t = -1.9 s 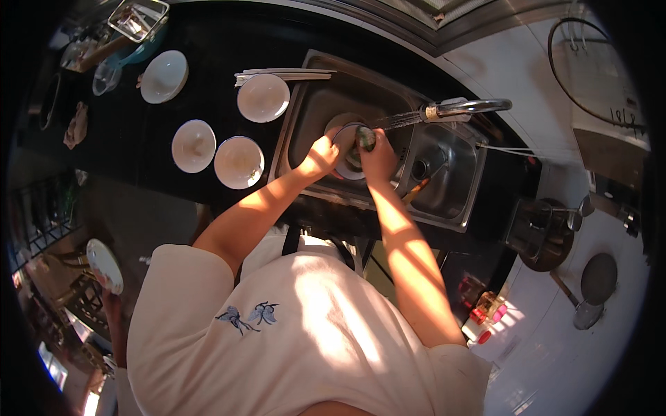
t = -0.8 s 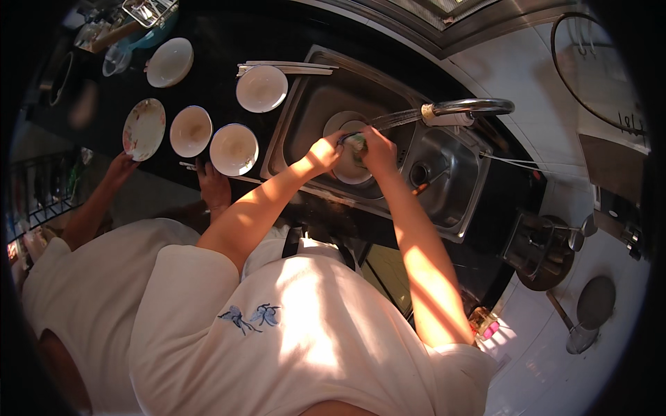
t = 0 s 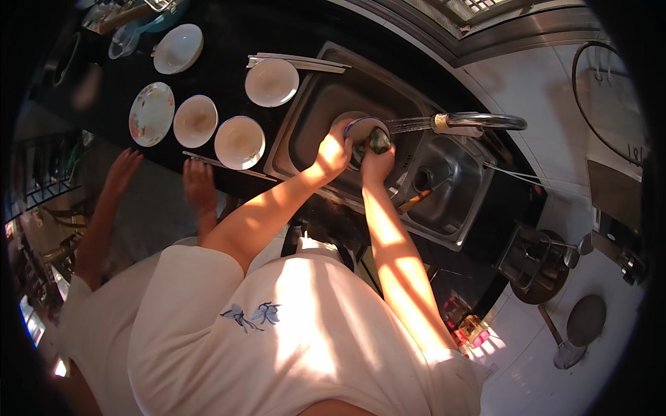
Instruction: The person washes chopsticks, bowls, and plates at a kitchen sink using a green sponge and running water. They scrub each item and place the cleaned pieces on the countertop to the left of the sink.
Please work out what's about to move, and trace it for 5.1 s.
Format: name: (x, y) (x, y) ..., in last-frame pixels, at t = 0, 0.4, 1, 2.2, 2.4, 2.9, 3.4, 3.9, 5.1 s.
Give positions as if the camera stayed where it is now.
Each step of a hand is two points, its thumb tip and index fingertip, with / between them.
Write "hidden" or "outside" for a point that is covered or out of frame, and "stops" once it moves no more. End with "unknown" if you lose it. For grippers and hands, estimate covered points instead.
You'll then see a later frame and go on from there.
green sponge cloth: (379, 141) (354, 152) (371, 166) (357, 166) (370, 156) (344, 143) (350, 143) (345, 145) (361, 156)
white bowl with blue rim: (364, 140) (354, 128) (276, 83) (268, 82) stops
white bowl with blue rim: hidden hidden (363, 142) (346, 154) (354, 158) (351, 154) (359, 149) (359, 159) (360, 144)
left hand: (347, 137)/(351, 120) (331, 127)/(349, 107) (251, 83)/(239, 81) (332, 144)/(330, 130) (336, 147)/(340, 133) (335, 137)/(337, 132) (349, 157)/(347, 127) (345, 167)/(342, 137) (338, 139)/(347, 122)
right hand: (366, 141)/(382, 137) (351, 151)/(357, 140) (369, 153)/(383, 163) (351, 165)/(363, 157) (362, 157)/(381, 143) (338, 149)/(343, 135) (345, 141)/(349, 132) (346, 147)/(346, 138) (358, 146)/(368, 145)

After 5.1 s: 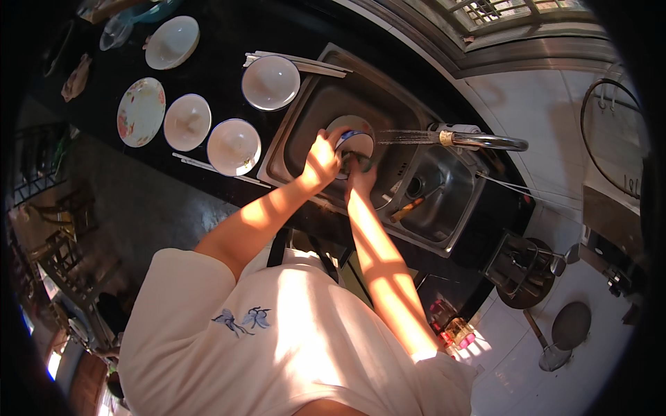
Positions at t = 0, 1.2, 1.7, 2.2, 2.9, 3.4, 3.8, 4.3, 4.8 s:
green sponge cloth: (356, 162) (368, 158) (364, 161) (367, 171) (377, 153) (358, 169) (319, 167) (280, 173) (313, 174)
white bowl with blue rim: (354, 149) (357, 177) (350, 175) (363, 160) (377, 134) (277, 70) (274, 80) (268, 81) (268, 81)
white bowl with blue rim: (187, 122) (187, 122) (187, 122) (187, 122) (187, 122) (187, 122) (187, 122) (189, 124) (212, 128)
white bowl with blue rim: (233, 147) (233, 147) (233, 147) (233, 147) (233, 147) (233, 147) (233, 147) (228, 148) (254, 154)
left hand: (335, 146)/(346, 129) (356, 158)/(363, 149) (346, 160)/(357, 147) (345, 152)/(351, 135) (356, 136)/(370, 114) (257, 67)/(256, 60) (254, 75)/(247, 70) (186, 103)/(180, 91) (192, 125)/(194, 120)
right hand: (354, 152)/(363, 151) (367, 157)/(380, 148) (364, 159)/(374, 148) (363, 158)/(377, 162) (374, 143)/(381, 141) (358, 163)/(364, 158) (321, 144)/(321, 151) (261, 153)/(271, 148) (300, 158)/(302, 157)

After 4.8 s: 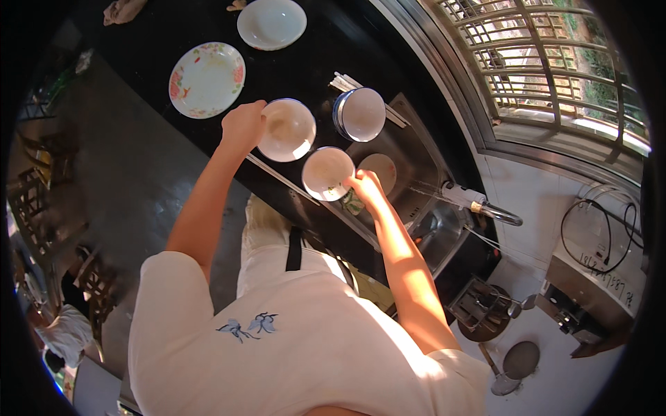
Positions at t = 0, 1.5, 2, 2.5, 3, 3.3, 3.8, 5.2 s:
green sponge cloth: (354, 202) (380, 221) (308, 137) (273, 134) (362, 246) (401, 235) (406, 192) (376, 206)
white bowl with blue rim: (285, 130) (385, 184) stops
white plate with floral pattern: (207, 80) (207, 80) (207, 80) (225, 89) (356, 195) (393, 198) (403, 212) (407, 195)
left hand: (263, 118)/(264, 112) (364, 186)/(365, 181) (188, 88)/(177, 69) (202, 97)/(206, 95) (332, 176)/(338, 174) (378, 176)/(376, 177) (388, 186)/(382, 189) (397, 168)/(392, 165)
right hand: (347, 185)/(346, 183) (386, 203)/(385, 200) (307, 103)/(302, 114) (255, 111)/(262, 115) (363, 221)/(360, 219) (412, 222)/(413, 221) (401, 194)/(412, 188) (377, 208)/(383, 203)

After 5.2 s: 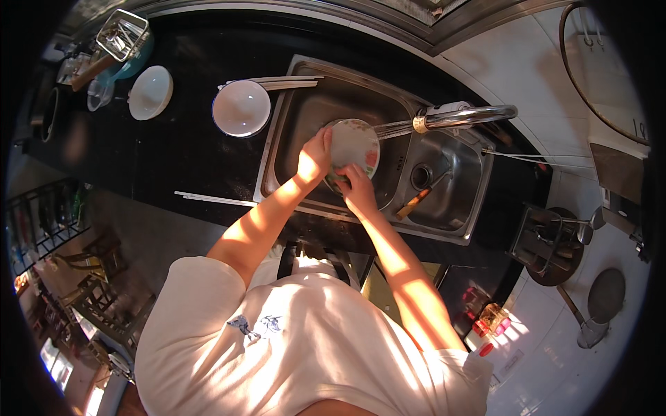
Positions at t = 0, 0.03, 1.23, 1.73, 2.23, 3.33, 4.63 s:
green sponge cloth: (337, 180) (339, 180) (373, 182) (373, 158) (385, 156) (373, 144) (383, 154)
white plate with floral pattern: (349, 154) (348, 155) (356, 159) (365, 179) (351, 163) (356, 166) (356, 169)
left hand: (328, 130)/(331, 128) (328, 130)/(330, 128) (352, 164)/(350, 159) (354, 180)/(364, 185) (347, 158)/(345, 157) (354, 162)/(352, 157) (356, 164)/(353, 160)
right hand: (340, 181)/(342, 173) (346, 181)/(347, 173) (387, 176)/(392, 168) (391, 152)/(371, 148) (391, 145)/(383, 152) (377, 134)/(383, 131) (380, 141)/(384, 144)

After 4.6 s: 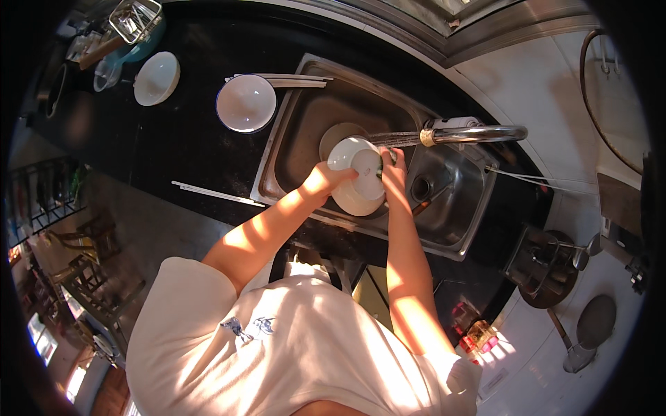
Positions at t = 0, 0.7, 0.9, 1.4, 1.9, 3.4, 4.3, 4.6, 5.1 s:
green sponge cloth: (386, 162) (388, 153) (399, 163) (361, 168) (272, 188) (334, 189) (364, 161) (338, 159) (379, 151)
white plate with floral pattern: (357, 176) (357, 165) (360, 172) (299, 200) (180, 161) (193, 132) stops
pair of white chopsticks: (219, 193) (219, 193) (219, 193) (219, 193) (219, 193) (288, 190) (341, 195) (338, 180) (343, 177)
left hand: (358, 171)/(355, 167) (354, 179)/(357, 167) (350, 191)/(353, 179) (289, 223)/(306, 215) (189, 185)/(198, 167) (271, 201)/(277, 192) (338, 199)/(334, 209) (342, 181)/(339, 195) (339, 183)/(343, 197)
right hand: (384, 149)/(387, 153) (398, 145)/(406, 145) (408, 151)/(397, 147) (362, 157)/(359, 149) (259, 209)/(266, 191) (322, 185)/(323, 181) (375, 149)/(365, 153) (357, 149)/(346, 156) (388, 152)/(378, 145)

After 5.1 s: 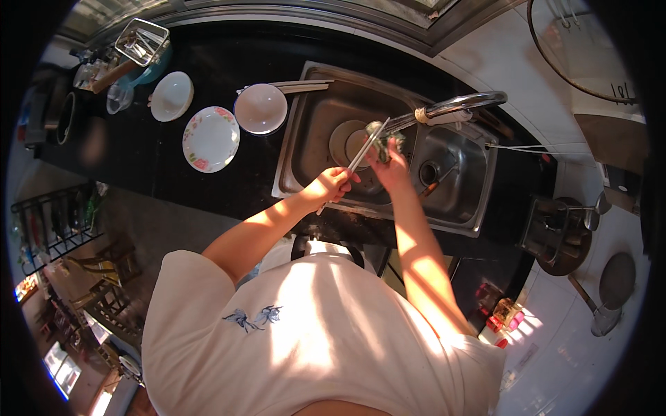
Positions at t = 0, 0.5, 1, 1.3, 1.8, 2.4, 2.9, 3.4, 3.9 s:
green sponge cloth: (384, 140) (364, 148) (384, 164) (373, 181) (361, 187) (367, 185) (346, 188) (359, 156) (361, 155)
white bowl with blue rim: (360, 147) (360, 147) (360, 147) (360, 147) (362, 150) (362, 149) (352, 151) (367, 162) (351, 167)
pair of white chopsticks: (354, 164) (351, 166) (260, 65) (276, 69) (280, 74) (273, 76) stops
left hand: (351, 171)/(356, 184) (345, 177)/(342, 186) (245, 79)/(250, 70) (260, 78)/(267, 69) (255, 81)/(269, 68) (335, 143)/(336, 136) (341, 154)/(337, 141) (351, 150)/(350, 142) (348, 165)/(350, 145)
right hand: (392, 140)/(382, 135) (368, 152)/(365, 147) (381, 169)/(387, 154) (372, 170)/(375, 167) (361, 164)/(366, 170) (368, 166)/(362, 170) (354, 168)/(347, 171) (357, 155)/(363, 145) (354, 167)/(351, 155)

